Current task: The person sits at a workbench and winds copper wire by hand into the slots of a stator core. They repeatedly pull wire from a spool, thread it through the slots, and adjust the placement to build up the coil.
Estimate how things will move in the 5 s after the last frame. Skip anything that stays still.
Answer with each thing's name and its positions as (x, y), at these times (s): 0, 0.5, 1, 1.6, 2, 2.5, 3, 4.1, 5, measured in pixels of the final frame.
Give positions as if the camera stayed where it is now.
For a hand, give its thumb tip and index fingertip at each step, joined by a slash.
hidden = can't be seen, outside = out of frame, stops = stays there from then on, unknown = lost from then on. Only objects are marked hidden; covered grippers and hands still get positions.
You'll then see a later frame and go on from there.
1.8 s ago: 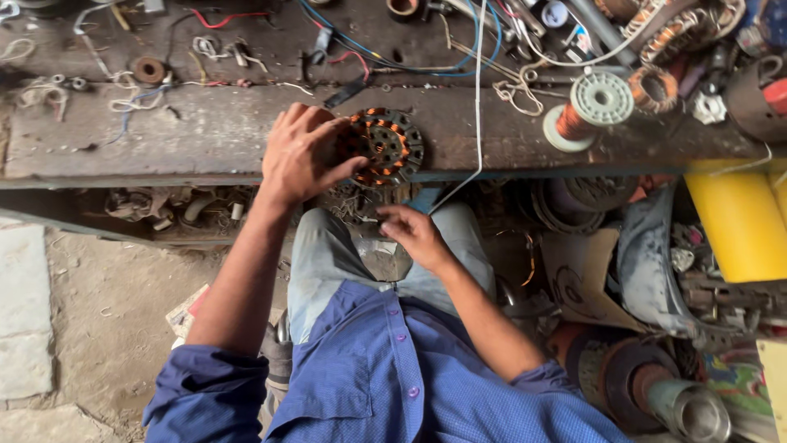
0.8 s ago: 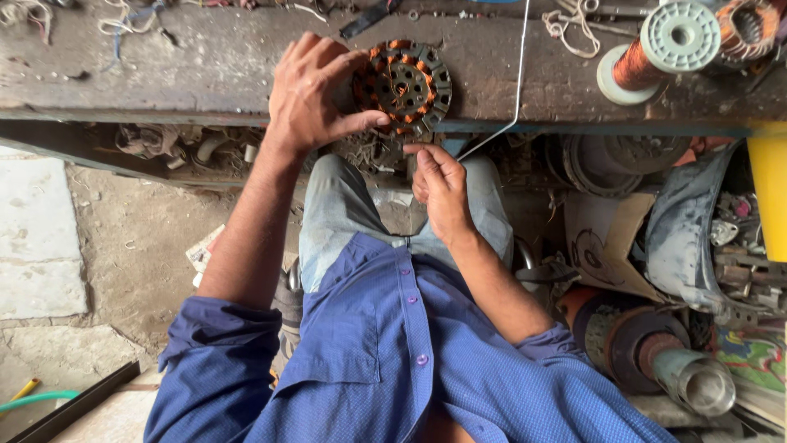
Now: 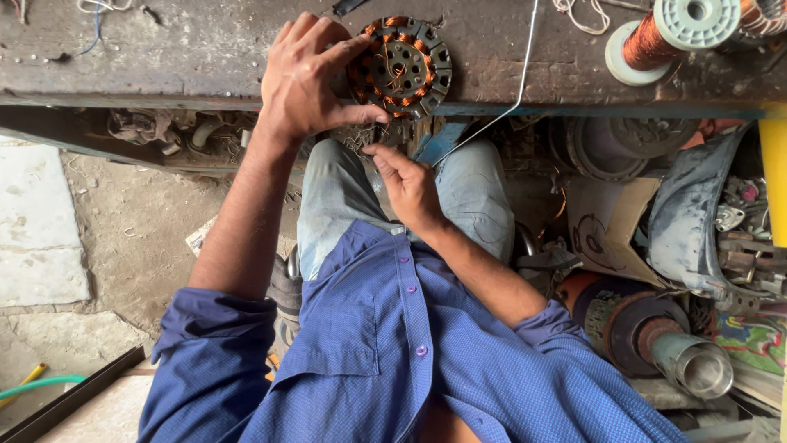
thin strand of copper wire: (379, 137) (376, 137) (413, 151) (410, 159) (366, 165) (412, 175) (441, 176) (438, 172) hidden
right hand: (376, 159)/(367, 151) (378, 164)/(369, 152) (430, 181)/(421, 176) (422, 195)/(408, 186) (363, 200)/(347, 198) (426, 198)/(419, 190) (476, 241)/(462, 243) (492, 247)/(480, 243) (478, 265)/(451, 251)

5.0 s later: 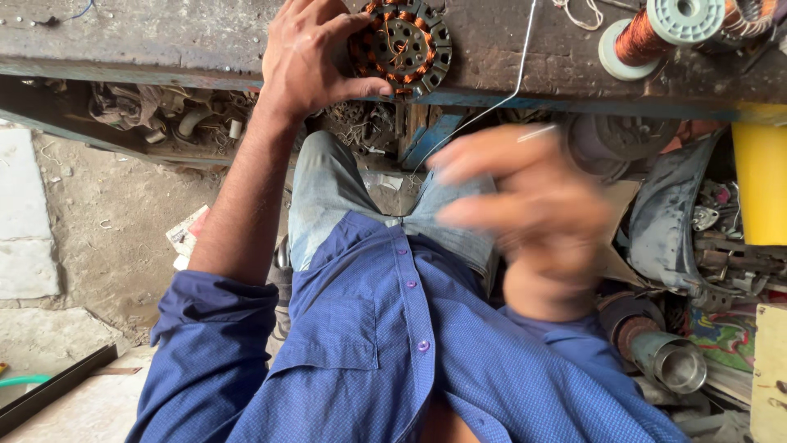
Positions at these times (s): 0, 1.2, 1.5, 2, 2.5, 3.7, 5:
thin strand of copper wire: hidden (411, 168) (406, 180) (385, 226) (363, 248) (401, 112) (420, 136)
left hand: (386, 96)/(359, 21) (390, 97)/(363, 21) (390, 96)/(362, 16) (417, 139)/(402, 68) (380, 129)/(351, 132) (371, 152)/(363, 144) (372, 94)/(353, 21)
right hand: (492, 238)/(466, 222) (431, 199)/(419, 202) (459, 240)/(445, 249) (349, 347)/(332, 344) (383, 268)/(371, 276) (424, 127)/(414, 119) (442, 167)/(433, 161)

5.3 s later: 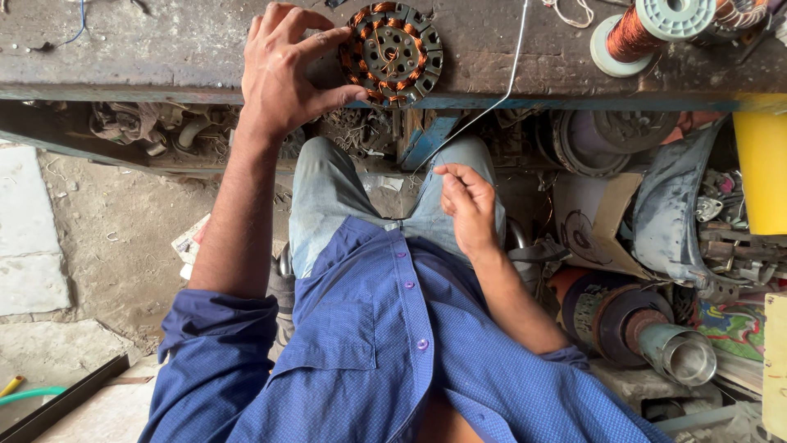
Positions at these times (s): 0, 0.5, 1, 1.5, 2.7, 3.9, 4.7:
thin strand of copper wire: (418, 145) (344, 174) (406, 171) (427, 155) (428, 164) (403, 130) (411, 138)
right hand: (448, 178)/(437, 173) (349, 202)/(339, 196) (417, 197)/(410, 190) (458, 229)/(447, 223) (449, 156)/(459, 152) (411, 147)/(397, 149) (425, 178)/(404, 179)

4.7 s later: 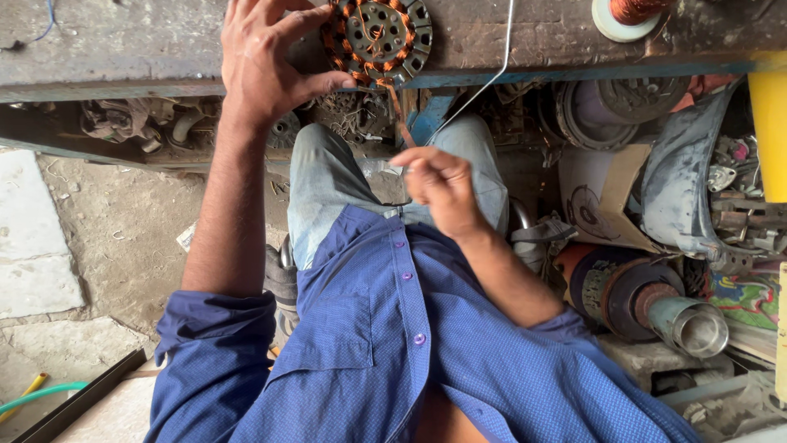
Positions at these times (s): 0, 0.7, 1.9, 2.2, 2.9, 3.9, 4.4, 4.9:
thin strand of copper wire: (401, 123) (398, 136) hidden hidden (375, 115) (443, 136) (348, 164) (410, 145)
right hand: (418, 165)/(396, 167) (397, 175)/(392, 171) (364, 205)/(359, 202) (380, 182)/(372, 152) (365, 130)/(378, 154) (486, 130)/(488, 160) (348, 207)/(367, 222) (425, 170)/(436, 187)

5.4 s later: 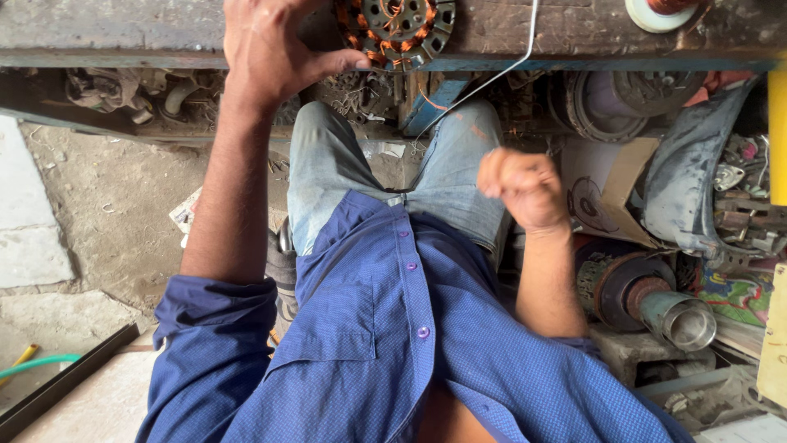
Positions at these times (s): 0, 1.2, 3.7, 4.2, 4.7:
grey spool of copper wire: (664, 6) (664, 6) hidden hidden outside
left hand: (354, 73)/outside (368, 71)/(340, 5) (366, 47)/outside (362, 45)/outside (453, 119)/(447, 42)
right hand: (515, 177)/(520, 198) (558, 104)/(526, 139) (493, 155)/(487, 169) (691, 52)/(688, 61) outside

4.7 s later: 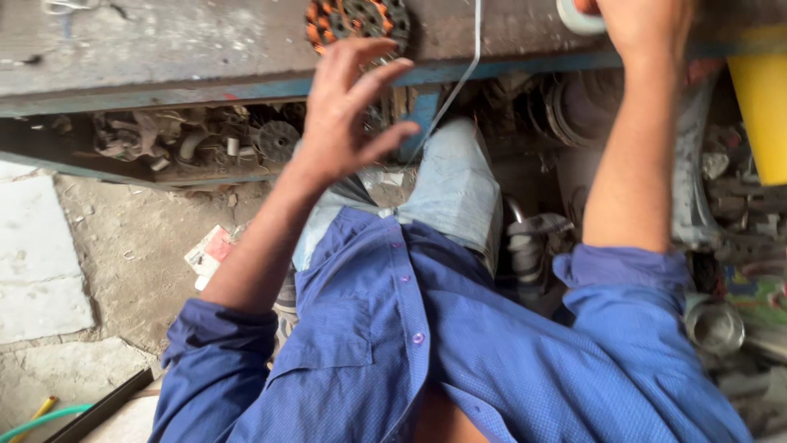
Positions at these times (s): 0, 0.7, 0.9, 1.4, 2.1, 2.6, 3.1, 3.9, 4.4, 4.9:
grey spool of copper wire: (588, 9) (467, 142) (466, 177) (523, 102) (483, 107) (484, 155) (667, 76) (532, 117) (611, 80) (675, 180)
thin strand of copper wire: hidden hidden hidden hidden hidden (420, 176) (501, 171) (372, 111) (483, 186) (500, 163)
left hand: (420, 127)/(406, 60) (429, 152)/(454, 107) (432, 181)/(464, 144) (440, 224)/(442, 215) (448, 161)/(451, 147) (453, 152)/(445, 146) (468, 205)/(454, 202) (461, 201)/(445, 192) (465, 211)/(440, 208) (472, 185)/(446, 177)
right hand: (609, 1)/outside (517, 160)/(491, 99) (498, 188)/(486, 119) (529, 111)/(525, 105) (479, 126)/(507, 80) (477, 158)/(485, 115) (714, 91)/(678, 57) (522, 129)/(561, 90) (651, 89)/(658, 63) (686, 188)/(649, 117)

